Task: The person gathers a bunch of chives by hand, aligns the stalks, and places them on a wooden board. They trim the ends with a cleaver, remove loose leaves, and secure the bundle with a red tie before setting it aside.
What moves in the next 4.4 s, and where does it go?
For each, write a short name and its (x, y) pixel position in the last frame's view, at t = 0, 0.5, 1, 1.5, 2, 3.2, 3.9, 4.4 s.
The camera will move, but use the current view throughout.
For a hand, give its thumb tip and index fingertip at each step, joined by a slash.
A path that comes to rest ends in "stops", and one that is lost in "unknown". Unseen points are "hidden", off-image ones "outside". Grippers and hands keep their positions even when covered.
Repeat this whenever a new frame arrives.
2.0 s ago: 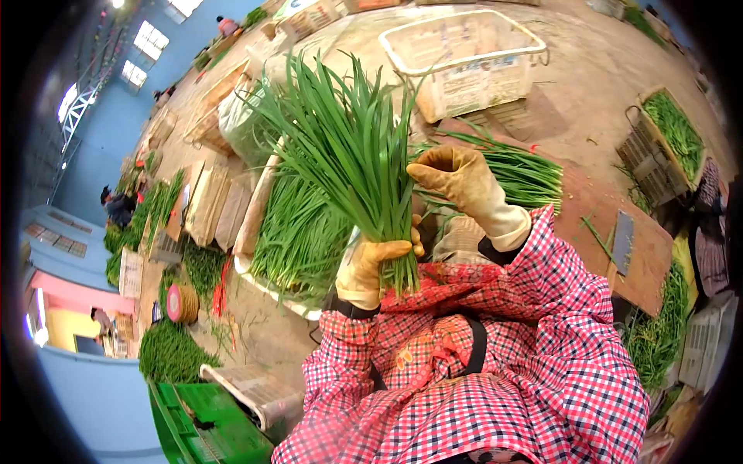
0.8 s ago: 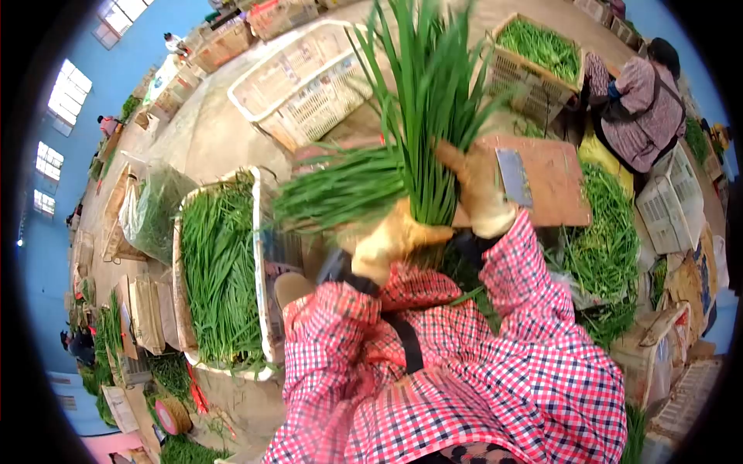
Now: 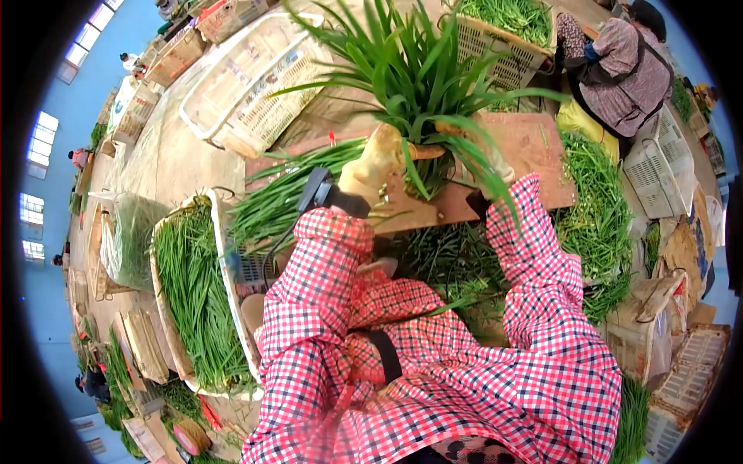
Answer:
bunch of green chives: (424, 104) (420, 93) (415, 93) (418, 113) (437, 112) (350, 146) (305, 153) (314, 149)
left hand: (408, 150)/(417, 131) (402, 133)/(436, 104) (402, 136)/(410, 116) (420, 120)/(421, 103) (367, 140)/(370, 118) (317, 100)/(314, 76) (242, 108)/(253, 111) (253, 111)/(258, 114)
right hand: (446, 129)/(432, 116) (413, 121)/(406, 87) (376, 102)/(386, 78) (387, 103)/(397, 81) (440, 88)/(437, 73) (395, 247)/(377, 219) (427, 245)/(416, 230) (413, 205)/(427, 172)

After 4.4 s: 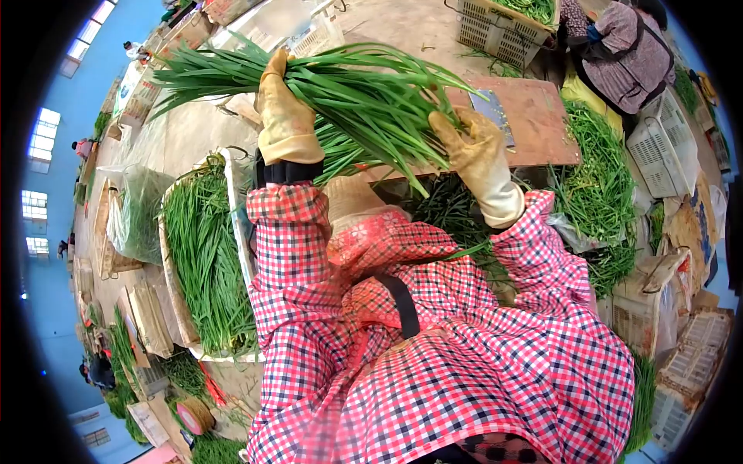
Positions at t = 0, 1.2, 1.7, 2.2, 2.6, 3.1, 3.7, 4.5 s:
bunch of green chives: (334, 89) (325, 118) (327, 124) (325, 120) (314, 114) (320, 110) (324, 120) (328, 151)
left hand: (277, 53)/(282, 56) (276, 78)/(281, 78) (279, 84)/(287, 82) (270, 87)/(276, 89) (252, 96)/(262, 94) (253, 109)/(270, 98) (255, 114)/(271, 101) (255, 121)/(260, 121)
right hand: (432, 132)/(445, 106) (460, 169)/(463, 157) (448, 168)/(431, 150) (423, 202)/(426, 175) (449, 222)/(445, 194) (416, 155)/(404, 154) (407, 138)/(416, 127) (458, 197)/(455, 190)

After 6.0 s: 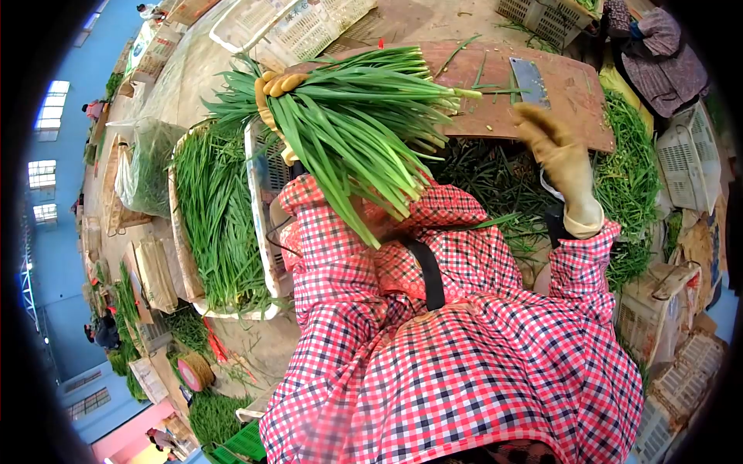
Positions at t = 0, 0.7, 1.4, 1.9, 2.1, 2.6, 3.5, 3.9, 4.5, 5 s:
bunch of green chives: (333, 118) (329, 124) (338, 128) (327, 132) (326, 128) (332, 132) (330, 120) (324, 121) (317, 131) (314, 148)
left hand: (256, 88)/(263, 82) (256, 98)/(263, 93) (269, 88)/(275, 85) (266, 93)/(270, 94) (263, 89)/(268, 92) (263, 95)/(271, 92) (284, 83)/(292, 83) (271, 89)/(277, 93) (261, 106)/(270, 102) (253, 117)/(257, 119)
right hand: (521, 128)/(514, 114) (476, 147)/(476, 138) (456, 125)/(452, 106) (518, 134)/(516, 119) (471, 139)/(473, 118) (418, 139)/(416, 117) (358, 110)/(361, 90) (382, 95)/(380, 96) (367, 110)/(362, 101) (477, 193)/(462, 181)

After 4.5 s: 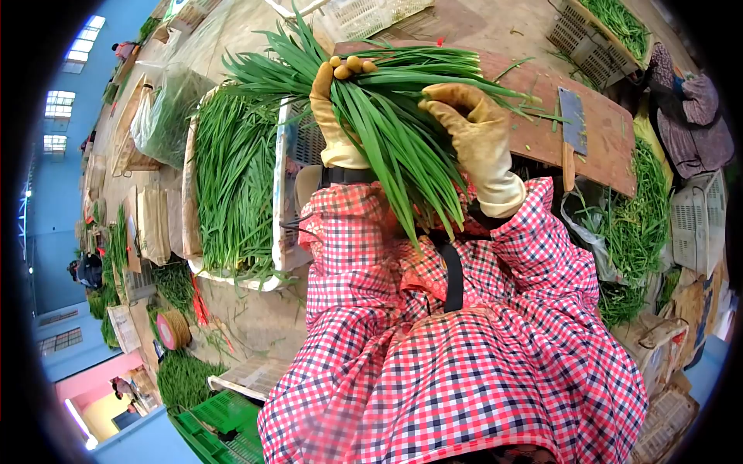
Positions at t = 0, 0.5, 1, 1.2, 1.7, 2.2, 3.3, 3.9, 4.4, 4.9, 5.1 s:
bunch of green chives: (377, 110) (363, 127) (366, 134) (380, 133) (383, 129) (389, 132) (374, 119) (379, 109) (369, 88) stops
left hand: (322, 70)/(334, 68) (305, 81)/(311, 83) (312, 83)/(321, 84) (327, 83)/(332, 86) (329, 72)/(334, 78) (331, 82)/(339, 83) (324, 91)/(334, 91) (322, 80)/(334, 81) (348, 94)/(342, 84) (326, 81)/(345, 73) (323, 85)/(339, 75)
right hand: (434, 103)/(431, 92) (515, 209)/(503, 194) (468, 180)/(441, 169) (492, 193)/(465, 182) (544, 220)/(538, 204) (496, 154)/(495, 141) (507, 150)/(498, 149) (471, 153)/(467, 148) (485, 169)/(478, 149) (530, 166)/(511, 179) (558, 184)/(538, 169)

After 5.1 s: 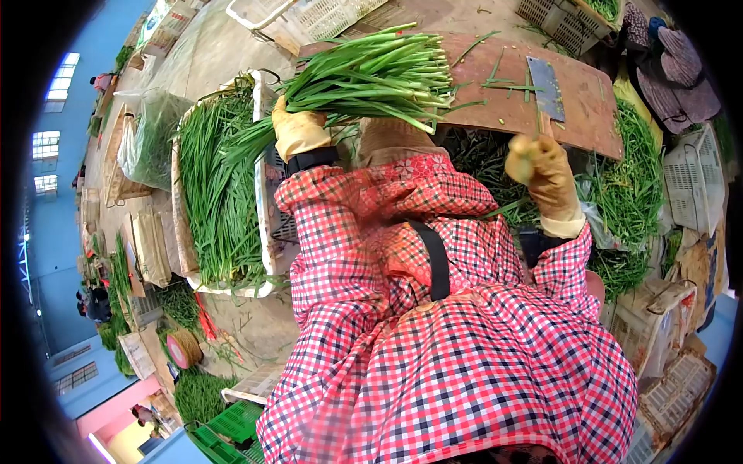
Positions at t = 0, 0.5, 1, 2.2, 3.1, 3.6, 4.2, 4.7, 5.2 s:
bunch of green chives: (337, 87) (332, 88) (335, 94) (355, 94) (351, 86) (344, 87) (330, 142) (317, 149) (319, 147)
left hand: (286, 89)/(301, 77) (283, 94)/(291, 81) (279, 90)/(289, 84) (295, 77)/(301, 78) (318, 85)/(301, 75) (289, 83)/(291, 78) (259, 103)/(266, 124) (249, 115)/(267, 111) (248, 111)/(262, 119)
right hand: (530, 152)/(508, 140) (462, 116)/(460, 105) (415, 103)/(415, 108) (432, 112)/(433, 109) (430, 164)/(435, 131) (465, 175)/(455, 154) (422, 229)/(418, 230) (411, 189)/(408, 185) (451, 126)/(459, 98)

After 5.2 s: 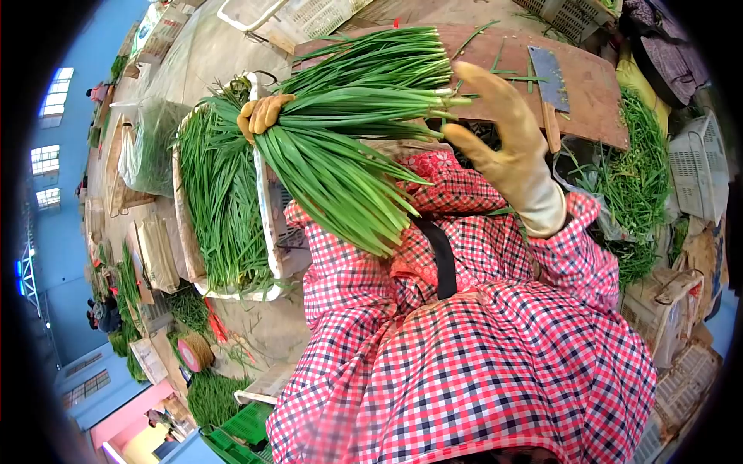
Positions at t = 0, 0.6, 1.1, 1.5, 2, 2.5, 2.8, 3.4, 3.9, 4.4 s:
bunch of green chives: (319, 148) (332, 145) (323, 137) (322, 136) (320, 149) (306, 143) (320, 145) (320, 161) (320, 164) (310, 173)
left hand: (245, 117)/(260, 124) (255, 88)/(262, 87) (245, 91)/(252, 104) (254, 87)/(259, 95) (241, 106)/(247, 115) (237, 107)/(244, 122) (241, 98)/(250, 119) (215, 125)/(228, 132) (211, 127)/(222, 132) (199, 143)/(208, 144)
right hand: (451, 125)/(459, 96) (423, 202)/(449, 197) (489, 211)/(488, 203) (446, 142)/(439, 126) (445, 156)/(440, 127) (497, 165)/(496, 157) (434, 163)/(436, 135) (476, 146)/(482, 103) (450, 162)/(441, 154) (488, 172)/(487, 167)

